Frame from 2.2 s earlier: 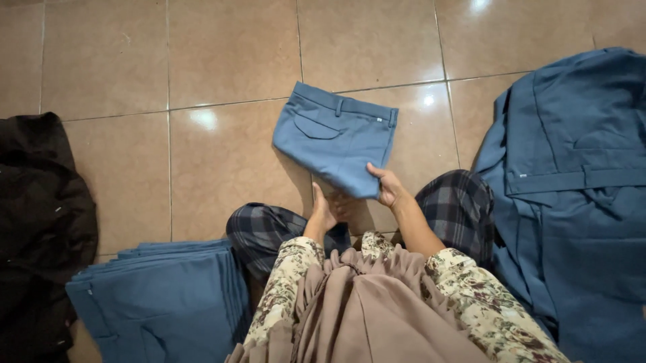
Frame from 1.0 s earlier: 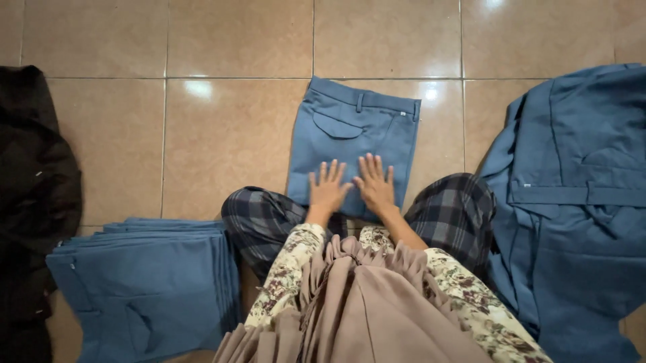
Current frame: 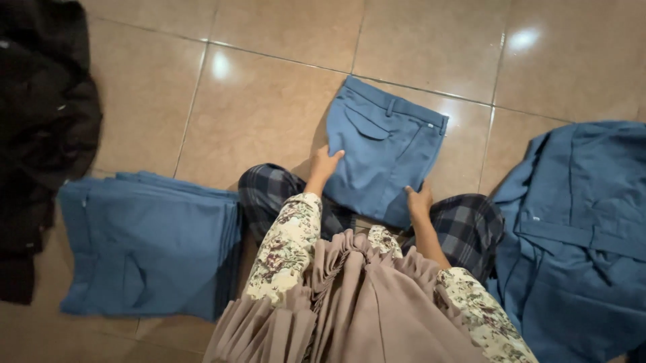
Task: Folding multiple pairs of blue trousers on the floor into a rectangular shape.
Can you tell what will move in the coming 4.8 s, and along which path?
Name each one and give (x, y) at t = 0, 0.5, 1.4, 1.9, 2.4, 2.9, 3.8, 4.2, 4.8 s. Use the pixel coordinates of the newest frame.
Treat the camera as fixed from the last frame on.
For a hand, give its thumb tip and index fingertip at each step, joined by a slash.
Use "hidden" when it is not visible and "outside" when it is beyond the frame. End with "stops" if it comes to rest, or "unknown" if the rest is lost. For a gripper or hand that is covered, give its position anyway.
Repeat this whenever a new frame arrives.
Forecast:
blue trousers: (382, 153) (287, 147) (110, 274) (88, 287) (100, 295) stops
blue trousers: (575, 257) (575, 257) (575, 257) (575, 257) (575, 257) (575, 257) (575, 257) (616, 330) outside
left hand: (344, 152)/(332, 149) (254, 127)/(240, 121) (160, 299)/(168, 301) (131, 311)/(119, 328) (150, 197)/(114, 198) (273, 152)/(252, 135) (486, 253)/(493, 235) (490, 246)/(517, 223) (586, 181)/(580, 169)
right hand: (407, 186)/(422, 179) (338, 126)/(347, 110) (177, 210)/(178, 196) (161, 215)/(152, 195) (192, 168)/(182, 144) (305, 149)/(313, 127) (513, 253)/(546, 242) (536, 249)/(541, 247) (589, 301)/(603, 294)

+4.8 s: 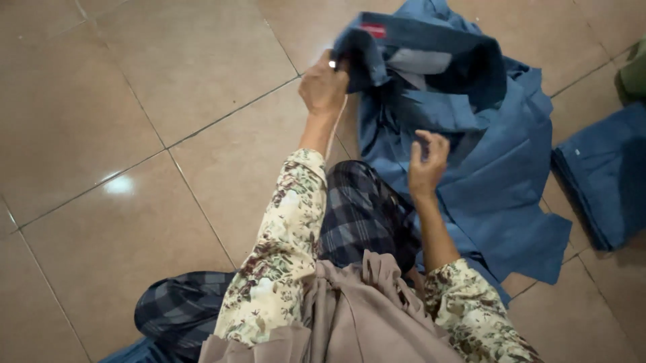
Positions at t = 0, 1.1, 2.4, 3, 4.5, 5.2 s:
blue trousers: (454, 121) (302, 143) (255, 154) (179, 183) (178, 192) (176, 186)
left hand: (342, 62)/(334, 57) (172, 212)/(171, 222) (119, 198)/(136, 210) (18, 302)/(39, 313) (82, 263)/(113, 262) (160, 197)/(168, 201)
right hand: (416, 146)/(417, 133) (220, 156)/(233, 145) (261, 187)/(246, 180) (219, 188)/(215, 186) (273, 194)/(270, 190) (285, 186)/(277, 180)

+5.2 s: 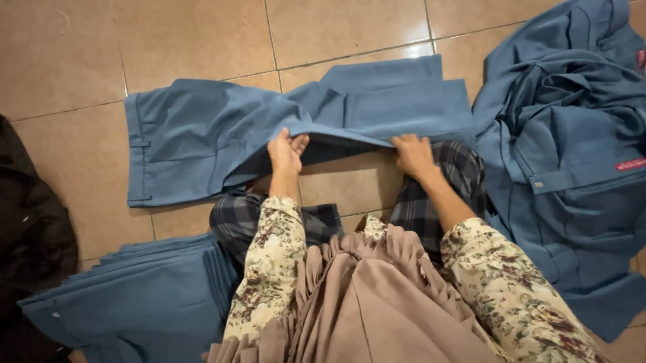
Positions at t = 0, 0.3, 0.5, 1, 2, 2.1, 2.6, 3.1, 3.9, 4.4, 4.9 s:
blue trousers: (303, 121) (291, 116) (294, 108) (293, 119) (299, 117) (299, 116) (298, 119) (295, 121) (291, 124) (347, 117) (276, 134)
left hand: (283, 128)/(284, 133) (231, 94)/(235, 103) (191, 101)/(202, 95) (251, 156)/(250, 162) (262, 150)/(257, 161) (267, 151)/(262, 161) (265, 157)/(261, 166) (259, 160)/(253, 168) (317, 144)/(313, 132) (390, 149)/(387, 124) (338, 134)/(339, 132)
right hand: (401, 152)/(394, 144) (433, 105)/(428, 102) (437, 62)/(431, 53) (434, 120)/(431, 114) (444, 106)/(459, 98) (440, 108)/(451, 106) (445, 107)/(458, 106) (434, 118)/(452, 114) (443, 96)/(448, 102) (565, 53)/(545, 46) (346, 94)/(350, 73)

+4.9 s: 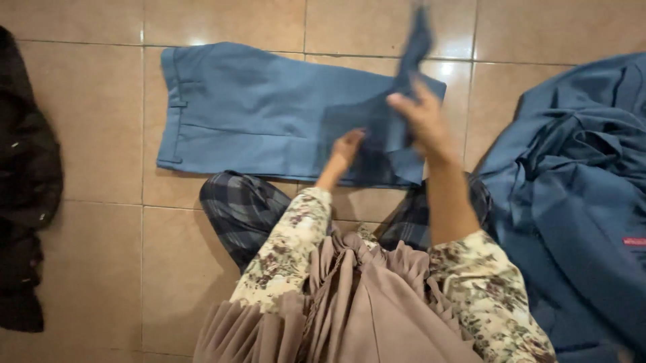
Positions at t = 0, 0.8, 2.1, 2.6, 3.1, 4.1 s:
blue trousers: (303, 119) (295, 111) (295, 109) (297, 111) (351, 118) (353, 119)
left hand: (361, 135)/(362, 133) (331, 150)/(311, 122) (339, 161)/(313, 134) (338, 158)/(313, 132) (371, 187)/(366, 151) (335, 155)/(337, 161)
right hand: (390, 99)/(398, 79) (336, 132)/(342, 111) (373, 135)/(380, 114) (415, 147)/(436, 134) (506, 136)/(507, 132) (376, 168)/(377, 147)

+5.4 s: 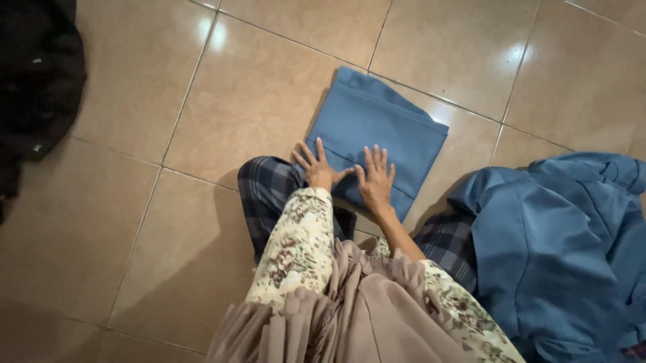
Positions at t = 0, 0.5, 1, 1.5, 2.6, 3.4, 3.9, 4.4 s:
blue trousers: (376, 141) (370, 140) (371, 141) (369, 135) (356, 150) (334, 142) (343, 137) (362, 151)
left hand: (351, 169)/(316, 139) (346, 167)/(314, 140) (348, 166)/(313, 139) (348, 163)/(311, 134) (317, 160)/(299, 155) (369, 152)/(370, 138) (317, 164)/(309, 168) (312, 156)/(299, 153)
right hand: (356, 167)/(365, 148) (411, 146)/(419, 130) (410, 127)/(417, 111) (377, 185)/(388, 168) (347, 212)/(361, 179) (365, 180)/(365, 181) (376, 179)/(381, 177) (395, 197)/(402, 194)

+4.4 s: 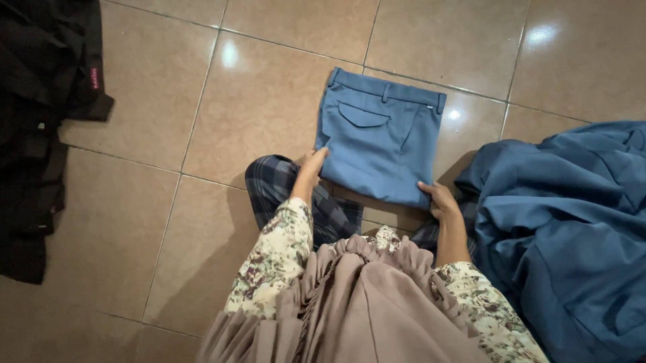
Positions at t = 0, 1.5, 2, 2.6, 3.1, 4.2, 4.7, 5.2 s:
blue trousers: (380, 138) (185, 183) (182, 189) (169, 191) (159, 197) stops
blue trousers: (565, 222) (565, 222) (565, 222) (565, 222) (565, 222) (565, 222) (565, 222) outside
left hand: (331, 150)/(319, 149) (210, 233)/(194, 246) (213, 254)/(210, 259) (213, 258)/(212, 261) (180, 226)/(163, 229) (338, 123)/(333, 115) (508, 202)/(513, 191) (609, 238)/(643, 218)
right hand: (418, 179)/(425, 176) (264, 165)/(258, 142) (270, 169)/(273, 159) (267, 151)/(268, 149) (238, 144)/(227, 127) (374, 130)/(383, 115) (542, 217)/(547, 207) (638, 244)/(643, 245)

